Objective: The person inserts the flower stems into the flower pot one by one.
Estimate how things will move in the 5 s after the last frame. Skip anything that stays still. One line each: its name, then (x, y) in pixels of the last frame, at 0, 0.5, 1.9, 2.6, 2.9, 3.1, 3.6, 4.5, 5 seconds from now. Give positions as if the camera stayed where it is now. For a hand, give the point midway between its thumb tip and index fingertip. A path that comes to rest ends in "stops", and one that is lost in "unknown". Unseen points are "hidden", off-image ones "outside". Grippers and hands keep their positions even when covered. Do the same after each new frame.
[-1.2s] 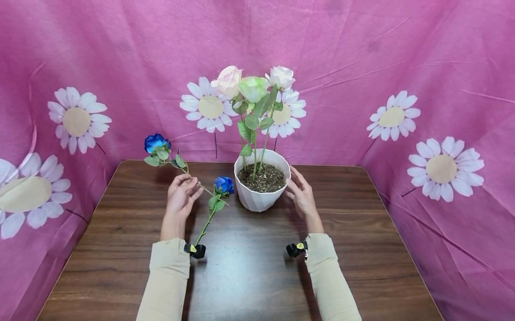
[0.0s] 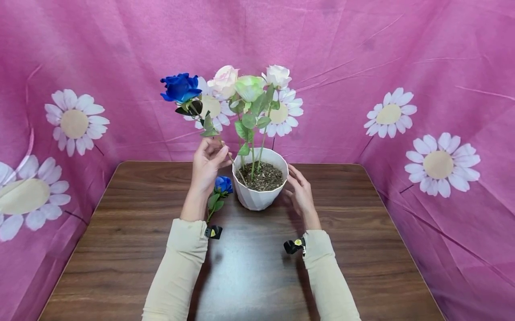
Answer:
dark blue rose with stem: (183, 93) (210, 110) (255, 122) (267, 126) (255, 122) (256, 120) (250, 119) stops
left hand: (228, 147) (242, 152) (253, 165) (253, 166) (254, 165) (254, 165) (234, 166) (211, 197) (212, 215)

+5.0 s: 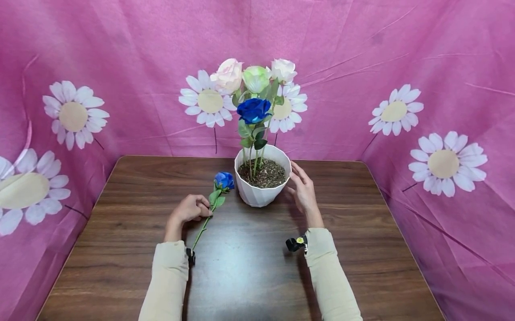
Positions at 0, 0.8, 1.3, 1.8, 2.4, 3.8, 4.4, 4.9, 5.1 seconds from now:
lighter blue rose with stem: (223, 185) (219, 180) (196, 160) (169, 154) (161, 148) (238, 125) (288, 146) (307, 141) (313, 138)
left hand: (213, 212) (212, 211) (209, 192) (202, 178) (204, 165) (256, 156) (278, 163) (289, 160) (293, 158)

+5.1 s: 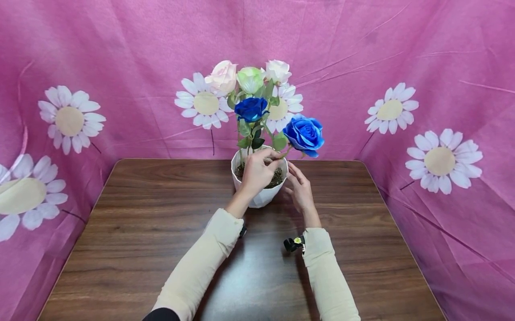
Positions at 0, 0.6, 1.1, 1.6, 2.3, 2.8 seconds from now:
lighter blue rose with stem: (303, 137) (295, 123) (289, 119) (283, 118) (293, 128) (273, 121)
left hand: (289, 158) (292, 148) (288, 148) (285, 148) (286, 155) (279, 151)

